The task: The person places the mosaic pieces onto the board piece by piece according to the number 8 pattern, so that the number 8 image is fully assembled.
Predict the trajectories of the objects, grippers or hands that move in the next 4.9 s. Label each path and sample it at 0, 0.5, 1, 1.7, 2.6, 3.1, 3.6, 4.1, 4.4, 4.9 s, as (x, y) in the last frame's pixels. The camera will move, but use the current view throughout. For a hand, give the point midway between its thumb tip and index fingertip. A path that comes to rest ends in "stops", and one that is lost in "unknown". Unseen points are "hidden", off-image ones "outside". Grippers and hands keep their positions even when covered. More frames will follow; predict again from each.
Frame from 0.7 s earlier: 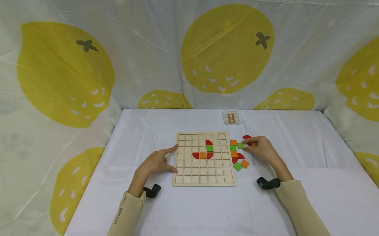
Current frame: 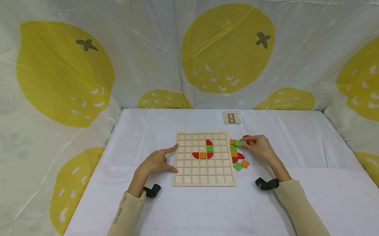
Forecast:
green square tile: (238, 143) (213, 148) (199, 149) (197, 149) stops
right hand: (237, 144) (212, 149) (197, 149) (194, 149) (193, 148) (212, 146) (236, 144) (247, 143) (247, 144) (244, 146)

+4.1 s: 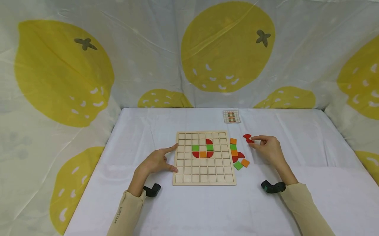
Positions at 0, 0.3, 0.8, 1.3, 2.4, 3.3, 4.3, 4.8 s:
red quarter-circle tile: (250, 141) (250, 142) (245, 144) (245, 144) (218, 144) (197, 141) stops
right hand: (247, 142) (247, 144) (244, 145) (244, 145) (215, 146) (192, 142) stops

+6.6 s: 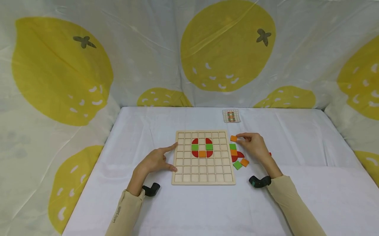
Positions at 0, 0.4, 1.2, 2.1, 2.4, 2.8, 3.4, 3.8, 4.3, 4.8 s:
orange square tile: (234, 138) (233, 138) (227, 139) (205, 141) stops
right hand: (233, 139) (232, 139) (225, 140) (201, 141) (200, 141) (199, 141) (203, 141) (221, 143) (235, 144) (243, 138)

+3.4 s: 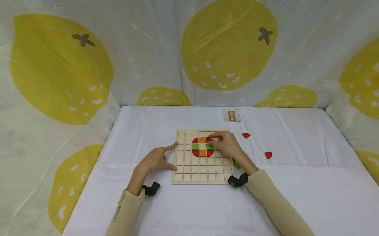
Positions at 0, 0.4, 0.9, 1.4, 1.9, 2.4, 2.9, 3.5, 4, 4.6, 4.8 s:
red quarter-circle tile: (246, 135) (246, 135) (246, 135) (246, 136) (246, 139) (244, 139) (223, 151) (212, 160) stops
right hand: (204, 140) (221, 143) (236, 143) (243, 137) (244, 141) (241, 141) (220, 153) (208, 163) (208, 162) (212, 161) (222, 156)

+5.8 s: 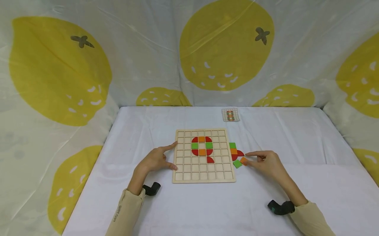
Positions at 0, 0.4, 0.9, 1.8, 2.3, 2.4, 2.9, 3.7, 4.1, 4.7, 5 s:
orange square tile: (244, 161) (244, 159) (243, 159) (216, 156) (204, 159) stops
right hand: (241, 160) (243, 161) (242, 160) (214, 158) (201, 160) (201, 161) (201, 161) (206, 158) (229, 152) (237, 152) (236, 153)

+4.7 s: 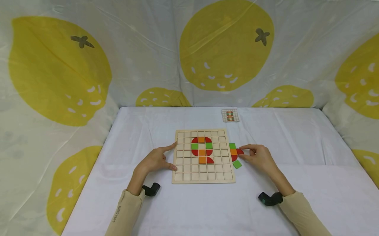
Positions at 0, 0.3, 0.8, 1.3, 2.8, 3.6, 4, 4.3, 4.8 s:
red quarter-circle tile: (240, 151) (240, 152) (243, 153) (241, 154) (199, 161) (195, 161) stops
right hand: (237, 153) (236, 153) (241, 155) (238, 156) (196, 163) (191, 162) (191, 162) (191, 162) (207, 158)

